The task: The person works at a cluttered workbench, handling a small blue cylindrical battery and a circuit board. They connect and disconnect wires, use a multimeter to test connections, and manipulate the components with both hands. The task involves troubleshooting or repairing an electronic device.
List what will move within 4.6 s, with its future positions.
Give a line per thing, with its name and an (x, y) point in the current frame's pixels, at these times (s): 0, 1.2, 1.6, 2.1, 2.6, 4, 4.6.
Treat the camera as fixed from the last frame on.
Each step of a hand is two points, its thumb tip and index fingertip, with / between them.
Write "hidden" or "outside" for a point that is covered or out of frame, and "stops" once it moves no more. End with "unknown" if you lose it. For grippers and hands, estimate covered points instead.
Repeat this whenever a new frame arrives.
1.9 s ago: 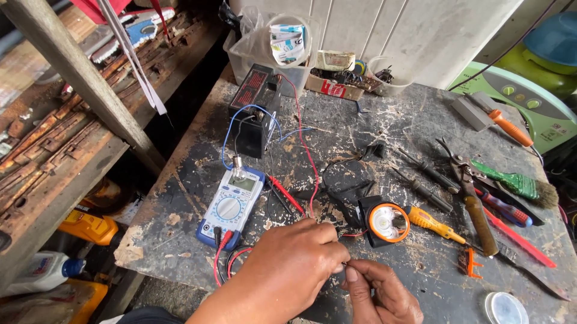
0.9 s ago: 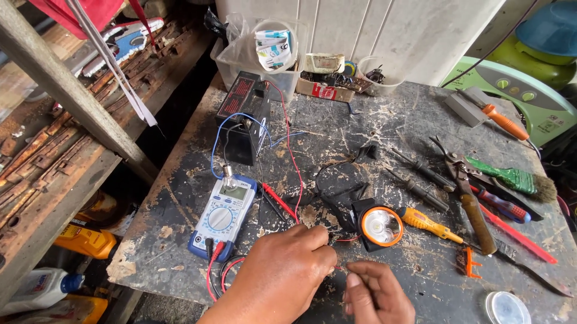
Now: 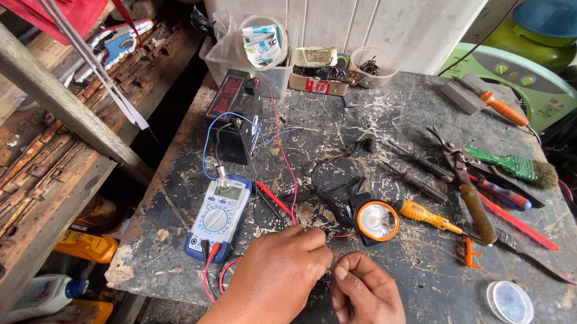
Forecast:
black headlamp with orange rim: (375, 221) (375, 221) (375, 221) (375, 221) (356, 224) (348, 223) (348, 219)
blue cylindrical battery: hidden (315, 274) (315, 274) (312, 266) (314, 264) (324, 258) (333, 252)
small green circuit board: hidden (325, 233) (324, 247) (325, 245) (324, 247) hidden hidden
left hand: (316, 267)/(310, 272) (327, 248)/(328, 223) (317, 233)/(321, 230) (318, 237)/(322, 232) (315, 246)/(317, 238) (315, 246)/(318, 243) (316, 254)/(328, 238)
right hand: (337, 267)/(336, 280) (323, 262)/(331, 253) (328, 274)/(332, 258) (295, 292)/(302, 275) (296, 284)/(300, 289) (334, 263)/(330, 257) (341, 258)/(338, 251)

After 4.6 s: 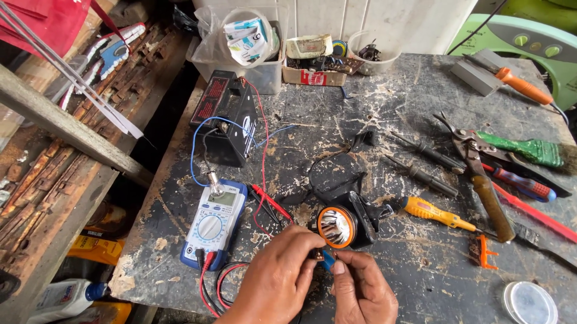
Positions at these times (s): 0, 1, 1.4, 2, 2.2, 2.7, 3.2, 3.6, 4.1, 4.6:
blue cylindrical battery: (327, 260) (295, 243) (292, 245) (308, 253) (310, 256) (313, 253) (323, 253) (330, 251) (319, 253) (314, 255)
small green circuit board: hidden hidden hidden (324, 257) (326, 257) (326, 254) (335, 250) (343, 246) (332, 251) (326, 248)
thin red power wire: (264, 155) (264, 155) (264, 155) (264, 155) (264, 157) (256, 155) (257, 151) (259, 148) (262, 152) (240, 157)
left hand: (310, 262)/(321, 245) (325, 279)/(338, 260) (316, 277)/(326, 256) (283, 257)/(301, 216) (284, 254)/(291, 239) (273, 246)/(284, 227) (270, 244)/(277, 233) (253, 255)/(270, 241) (273, 248)/(284, 234) (264, 251)/(264, 249)
right hand: (338, 264)/(336, 256) (334, 264)/(333, 262) (333, 262)/(333, 259) (340, 260)/(340, 254) (342, 259)/(342, 256) (346, 259)/(348, 255) (354, 259)/(359, 253) (362, 254)/(369, 251) (351, 258)/(355, 255) (344, 260)/(346, 255)

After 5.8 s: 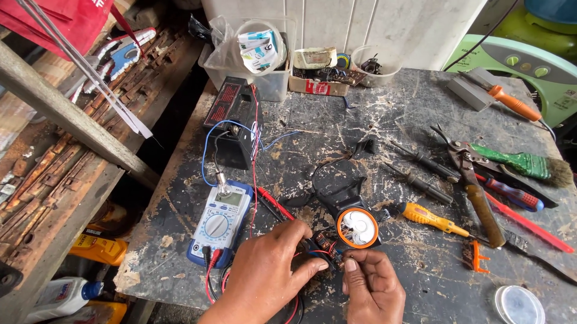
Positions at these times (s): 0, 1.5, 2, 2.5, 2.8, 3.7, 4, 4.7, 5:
black headlamp with orange rim: (357, 227) (357, 227) (357, 227) (357, 227) (354, 227) (353, 227) (329, 232) (309, 236) (300, 236)
blue cylindrical battery: (317, 257) (319, 253) (317, 252) (318, 251) (322, 255) (317, 269) (310, 280) (312, 266) (298, 250)
small green circuit board: (328, 250) (327, 247) (327, 246) (327, 245) (327, 248) (318, 241) (317, 262) (302, 266) (308, 265)
left hand: (325, 264)/(308, 236) (312, 247)/(305, 240) (306, 242)/(302, 241) (306, 244)/(308, 234) (304, 245)/(305, 239) (303, 242)/(306, 238) (295, 248)/(294, 258) (299, 291)/(297, 262) (311, 286)/(296, 262)
right hand: (348, 259)/(348, 256) (351, 256)/(349, 255) (353, 258)/(351, 258) (353, 257)/(348, 256) (357, 261)/(353, 261) (333, 302)/(332, 301) (332, 311)/(330, 303) (348, 248)/(350, 245) (329, 228)/(332, 226)

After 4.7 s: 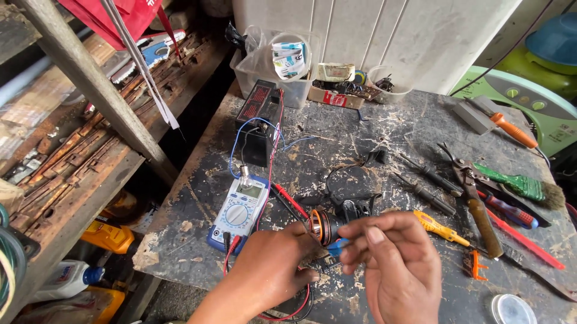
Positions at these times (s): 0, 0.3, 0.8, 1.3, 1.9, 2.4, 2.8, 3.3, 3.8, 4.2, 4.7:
black headlamp with orange rim: (330, 225) (322, 224) (325, 226) (342, 215) (340, 207) (327, 210) (327, 209) (333, 207) (331, 209) (332, 199) (333, 206)
blue cylindrical battery: (337, 247) (328, 230) (338, 226) (376, 191) (390, 178) (365, 168) (361, 192) (350, 210) (344, 218) (338, 216) (343, 222)
small green circuit board: (317, 255) (322, 256) (330, 260) (343, 232) (341, 211) (331, 194) (337, 195) (336, 201) (339, 200) (338, 187) (338, 195)
thin red power wire: (272, 159) (275, 161) (276, 160) (294, 147) (298, 142) (298, 131) (301, 121) (308, 121) (303, 123) (300, 122) (290, 126)
left hand: (314, 278)/(313, 251) (324, 276)/(310, 253) (319, 270)/(316, 255) (327, 240)/(328, 230) (322, 205)/(322, 204) (319, 182)/(318, 184) (331, 176)/(333, 181) (337, 177)/(339, 180) (338, 174)/(340, 173) (333, 179)/(335, 164) (333, 179)/(334, 182)
right hand: (372, 232)/(373, 230) (359, 211)/(360, 211) (367, 203)/(367, 208) (413, 160)/(420, 166) (426, 142)/(433, 146) (385, 134)/(391, 137) (363, 170)/(366, 167) (343, 193)/(344, 190) (340, 195)/(343, 198) (344, 192)/(344, 193) (348, 192)/(338, 186)

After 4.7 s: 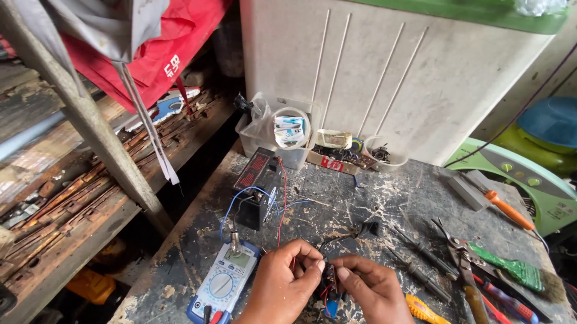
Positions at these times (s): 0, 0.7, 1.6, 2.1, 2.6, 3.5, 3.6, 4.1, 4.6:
black headlamp with orange rim: (323, 288) (323, 288) (313, 279) (314, 279) (314, 281) (317, 284) (317, 285) (320, 289) (329, 277)
blue cylindrical battery: (332, 307) (334, 305) (334, 298) (334, 299) (334, 297) (334, 298) (334, 298) (330, 295) (337, 291)
left hand: (323, 263)/(324, 265) (324, 264)/(320, 266) (308, 258)/(313, 230) (307, 259)/(315, 245) (313, 261)/(317, 251) (328, 269)/(321, 272) (328, 269)/(320, 277) (322, 263)/(317, 272) (320, 262)/(327, 260)
right hand: (339, 273)/(330, 264) (337, 280)/(334, 270) (337, 275)/(335, 266) (336, 276)/(335, 266) (336, 275)/(333, 267) (336, 277)/(333, 266) (335, 277)/(333, 266) (350, 266)/(352, 256) (340, 271)/(338, 264)

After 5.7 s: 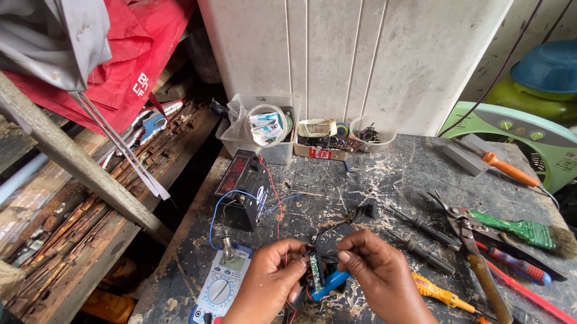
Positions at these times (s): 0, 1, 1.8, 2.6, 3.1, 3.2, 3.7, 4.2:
black headlamp with orange rim: (311, 277) (307, 292) (311, 269) (299, 265) (300, 264) (297, 271) (293, 284) (291, 286)
blue cylindrical battery: (331, 283) (314, 297) (320, 278) (312, 273) (311, 285) (315, 286) (319, 299) (315, 300)
small green circuit board: (316, 270) (317, 278) (322, 263) (317, 253) (320, 266) (322, 270) (333, 286) (329, 284)
thin red power wire: (279, 202) (274, 205) (273, 203) (265, 201) (258, 206) (257, 208) (259, 227) (262, 222)
left hand: (309, 260)/(316, 257) (314, 266)/(315, 263) (317, 285)/(318, 255) (286, 251)/(293, 231) (278, 285)/(292, 279) (267, 296)/(285, 281) outside/(278, 311) outside/(266, 314)
right hand: (340, 256)/(341, 256) (326, 277)/(321, 260) (338, 258)/(334, 242) (337, 259)/(337, 246) (343, 270)/(341, 254) (346, 276)/(344, 259) (353, 295)/(354, 279) (348, 297)/(348, 281)

